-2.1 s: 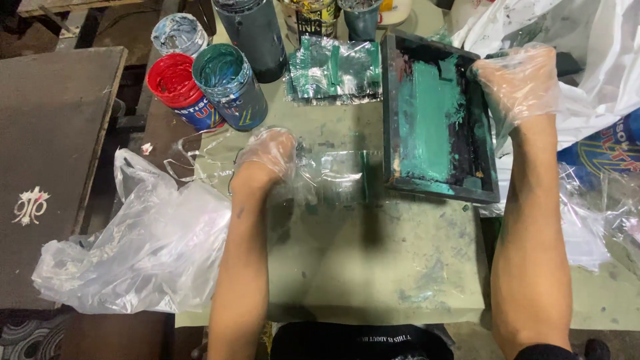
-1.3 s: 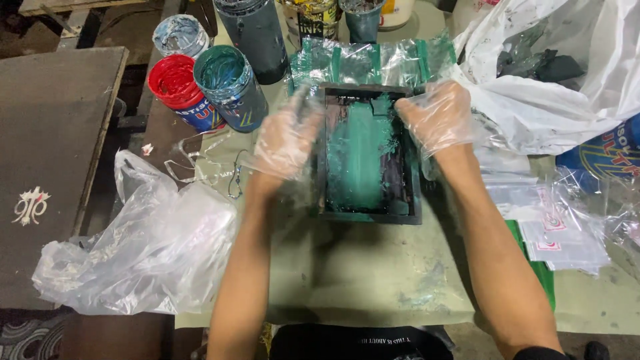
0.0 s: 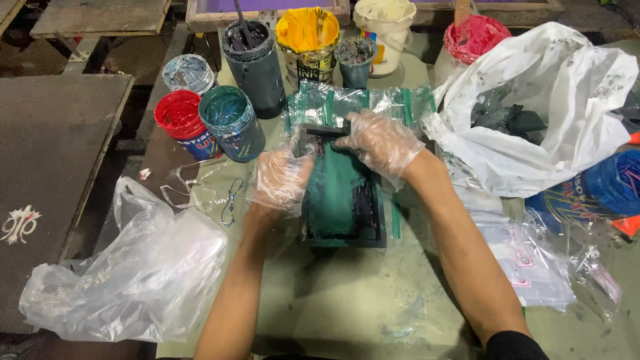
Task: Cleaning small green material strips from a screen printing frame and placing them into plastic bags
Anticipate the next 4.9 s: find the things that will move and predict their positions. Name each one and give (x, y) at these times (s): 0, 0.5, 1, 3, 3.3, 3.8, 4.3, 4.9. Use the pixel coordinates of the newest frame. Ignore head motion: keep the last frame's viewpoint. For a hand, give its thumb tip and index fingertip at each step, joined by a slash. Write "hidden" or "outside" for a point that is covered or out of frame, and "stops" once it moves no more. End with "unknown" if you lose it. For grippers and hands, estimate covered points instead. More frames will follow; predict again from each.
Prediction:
black screen printing frame with green ink: (343, 187) (328, 180) (325, 177) (355, 150) (320, 187) (312, 204) stops
small green ink-covered squeegee: hidden hidden (345, 126) hidden (345, 127) (333, 149) stops
left hand: (310, 156)/(296, 170) (293, 156)/(281, 168) (283, 154)/(278, 164) (310, 104)/(304, 103) (283, 155)/(267, 171) (283, 180)/(272, 179) (283, 174)/(272, 174) (285, 177)/(272, 186)
right hand: (363, 146)/(334, 144) (353, 152)/(340, 120) (350, 149)/(353, 140) (413, 70)/(414, 60) (345, 125)/(350, 128) (338, 152)/(345, 157) (335, 153)/(341, 157) (335, 156)/(339, 153)

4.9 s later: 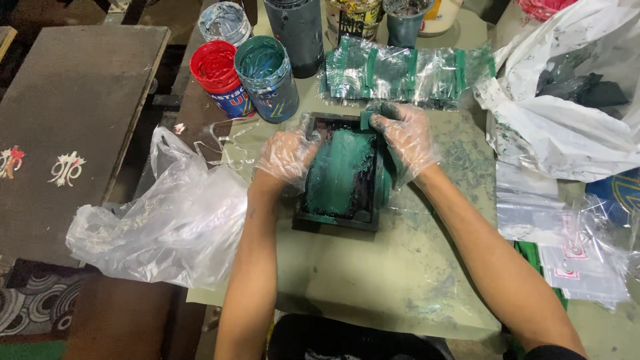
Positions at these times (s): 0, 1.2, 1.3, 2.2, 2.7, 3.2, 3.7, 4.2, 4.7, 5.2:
small green ink-covered squeegee: (366, 120) (338, 135) (337, 138) (319, 176) (331, 141) (322, 173) (322, 160) (329, 141) (328, 160) (329, 170)
left hand: (318, 142)/(303, 151) (316, 128)/(304, 148) (311, 129)/(303, 149) stops
right hand: (372, 123)/(377, 121) (349, 143)/(359, 141) (350, 144)/(358, 140) (332, 185)/(343, 188) (345, 151)/(348, 142) (339, 181)/(343, 181) (338, 167)/(341, 163) (339, 150)/(347, 149) (344, 182)/(348, 181) (339, 182)/(340, 179)

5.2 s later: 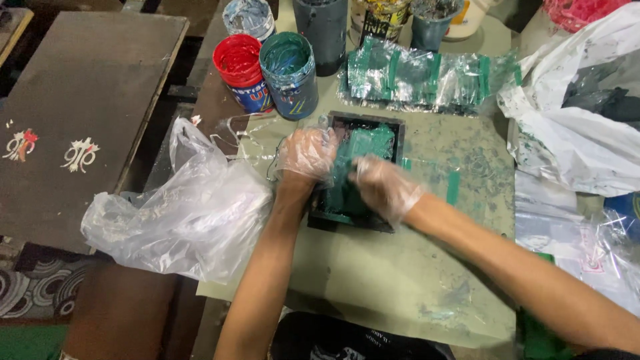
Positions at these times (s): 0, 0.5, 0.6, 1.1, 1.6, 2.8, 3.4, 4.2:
black screen printing frame with green ink: (357, 171) (357, 174) (358, 173) (358, 170) (357, 173) (368, 110) (362, 89) (384, 97)
small green ink-covered squeegee: (351, 172) (355, 139) (353, 151) (341, 196) (358, 173) (383, 121) stops
left hand: (330, 130)/(320, 150) (329, 132)/(319, 151) (329, 131)/(320, 150) (329, 130)/(322, 150) (328, 130)/(319, 147) (322, 79)/(315, 99) (308, 66)/(293, 78) (339, 70)/(323, 84)
right hand: (352, 185)/(353, 181) (360, 153)/(359, 145) (360, 159)/(357, 148) (349, 215)/(343, 208) (356, 181)/(356, 174) (439, 160)/(433, 131) (439, 150)/(437, 144) (486, 179)/(498, 175)

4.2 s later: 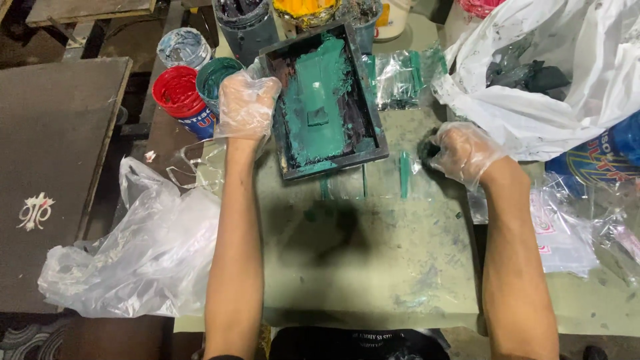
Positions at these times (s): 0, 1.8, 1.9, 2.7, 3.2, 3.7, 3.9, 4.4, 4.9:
black screen printing frame with green ink: (322, 102) (339, 124) (338, 120) (351, 128) (351, 127) (317, 164) (308, 166) stops
small green ink-covered squeegee: (318, 117) (332, 134) (334, 131) (372, 72) (374, 73) (333, 107) (322, 107) stops
left hand: (273, 84)/(260, 100) (293, 85)/(291, 102) (288, 87)/(288, 106) (314, 95)/(303, 103) (312, 80)/(309, 97) (287, 140)/(275, 157) (276, 138)/(267, 153) (276, 136)/(265, 152) (274, 143)/(267, 153)
right hand: (433, 162)/(444, 157) (360, 132)/(337, 122) (358, 136)/(335, 119) (376, 85)/(372, 75) (390, 54)/(389, 48) (332, 107)/(338, 99) (327, 109)/(332, 106) (322, 114)/(327, 113) (319, 116)/(323, 116)

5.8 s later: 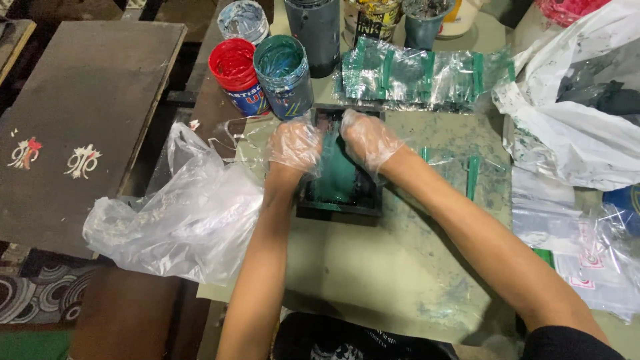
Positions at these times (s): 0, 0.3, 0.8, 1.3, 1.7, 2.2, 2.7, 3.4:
small green ink-covered squeegee: (342, 130) (340, 175) (348, 122) (338, 172) (340, 173) (346, 124) (334, 186) (342, 138)
right hand: (348, 141)/(350, 134) (346, 159)/(349, 153) (352, 131)/(354, 125) (353, 174)/(356, 170) (346, 174)/(350, 169) (349, 129)/(352, 123) (342, 189)/(344, 185) (347, 140)/(346, 143)

